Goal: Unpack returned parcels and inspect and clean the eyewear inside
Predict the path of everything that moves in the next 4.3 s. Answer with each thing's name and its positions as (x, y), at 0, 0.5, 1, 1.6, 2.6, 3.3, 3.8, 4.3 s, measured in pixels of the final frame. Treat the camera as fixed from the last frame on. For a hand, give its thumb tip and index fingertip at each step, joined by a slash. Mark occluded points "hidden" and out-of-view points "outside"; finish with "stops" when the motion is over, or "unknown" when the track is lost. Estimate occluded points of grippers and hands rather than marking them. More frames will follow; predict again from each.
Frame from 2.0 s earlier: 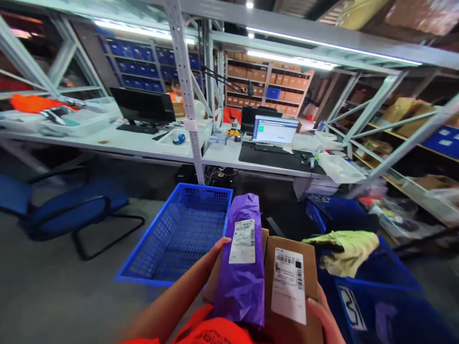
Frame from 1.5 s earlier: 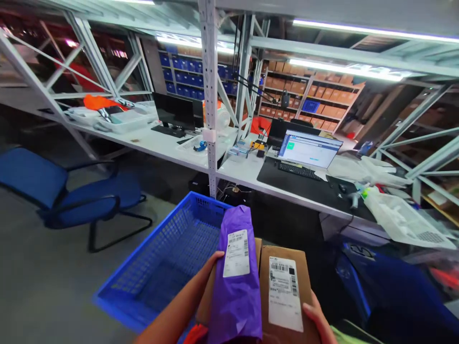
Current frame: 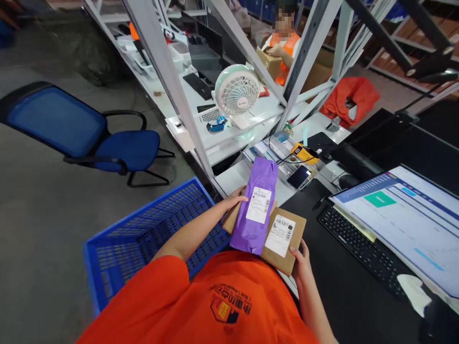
purple plastic mailer bag: (256, 205) (245, 182) (243, 176) (231, 160) (239, 163) (242, 165) (271, 162) (268, 157)
cardboard box with black-printed label: (283, 240) (277, 215) (269, 201) (275, 213) stops
cardboard box with red-marked label: (232, 217) (225, 185) (240, 172) stops
left hand: (248, 200)/(252, 187) (241, 172)/(242, 172) (242, 180)/(230, 165) (222, 171)/(221, 154) (225, 176)/(225, 159) (229, 179)/(226, 159) (238, 188)/(232, 171) (238, 187)/(232, 172)
right hand: (291, 245)/(301, 239) (286, 220)/(290, 217) (276, 207)/(282, 203) (281, 219)/(286, 214) (279, 219)/(285, 215) stops

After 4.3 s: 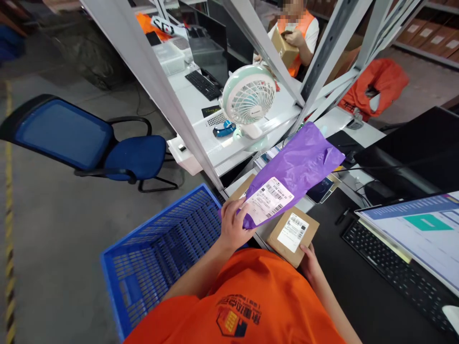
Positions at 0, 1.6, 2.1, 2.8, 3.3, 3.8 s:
purple plastic mailer bag: (288, 177) (279, 213) (274, 218) stops
cardboard box with black-printed label: (293, 235) hidden (311, 257) (303, 257) (309, 265) (320, 269)
cardboard box with red-marked label: (244, 188) (244, 188) (243, 199) (248, 193) (257, 190) (260, 215)
left hand: (256, 218)/(249, 206) (274, 237)/(273, 221) (251, 225)/(234, 199) (242, 214)/(231, 191) (258, 216)/(252, 194) (313, 263)/(317, 252)

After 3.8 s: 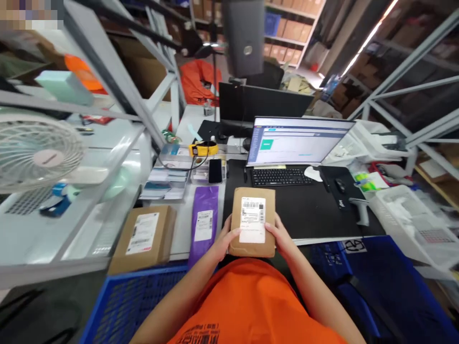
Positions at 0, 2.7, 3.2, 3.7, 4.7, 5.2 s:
purple plastic mailer bag: (204, 225) (204, 225) (204, 225) (206, 224) (250, 221) (273, 216)
cardboard box with black-printed label: (252, 222) (200, 222) (137, 230) stops
left hand: (236, 228)/(238, 216) (186, 234)/(192, 230) (109, 239)/(100, 238) (210, 223)/(199, 220) (253, 217)/(248, 215) (284, 217)/(276, 216)

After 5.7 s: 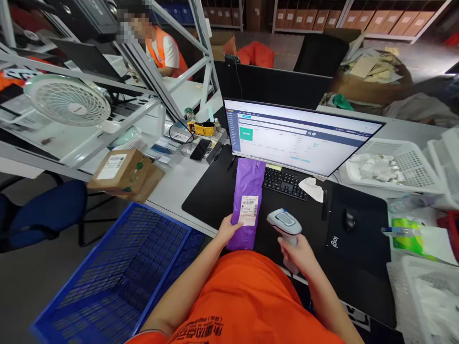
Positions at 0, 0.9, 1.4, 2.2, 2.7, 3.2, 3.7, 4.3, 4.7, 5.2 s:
purple plastic mailer bag: (247, 204) (205, 189) (200, 187) (207, 184) stops
gray handheld barcode scanner: (286, 231) (344, 253) (371, 263) stops
left hand: (246, 223)/(243, 216) (208, 199)/(205, 194) (197, 192)/(196, 186) (204, 190)/(203, 183) stops

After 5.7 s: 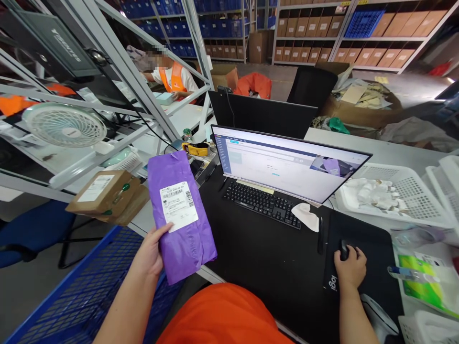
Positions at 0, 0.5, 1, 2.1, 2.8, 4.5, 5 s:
purple plastic mailer bag: (181, 215) (181, 216) (182, 215) (184, 215) (194, 204) (185, 242) (139, 297)
left hand: (175, 226)/(176, 214) (175, 225)/(177, 216) (175, 224)/(177, 214) (176, 223)/(179, 213) (192, 226)/(195, 219) (177, 256)/(180, 253) (183, 265)/(191, 256)
right hand: (339, 250)/(347, 246) (340, 248)/(347, 244) (341, 249)/(347, 243) (341, 252)/(355, 248) (326, 252)/(335, 252) unknown

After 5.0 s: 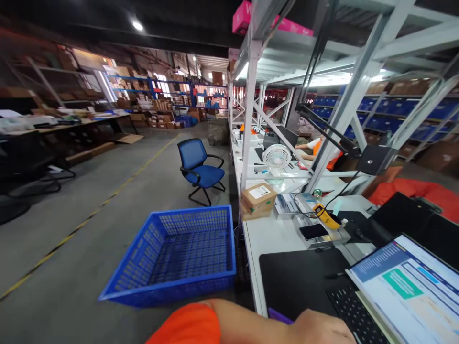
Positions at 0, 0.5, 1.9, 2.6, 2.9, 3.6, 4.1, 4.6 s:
purple plastic mailer bag: (281, 317) outside outside outside outside outside outside outside
left hand: outside outside outside outside outside outside outside (342, 315)/(351, 330)

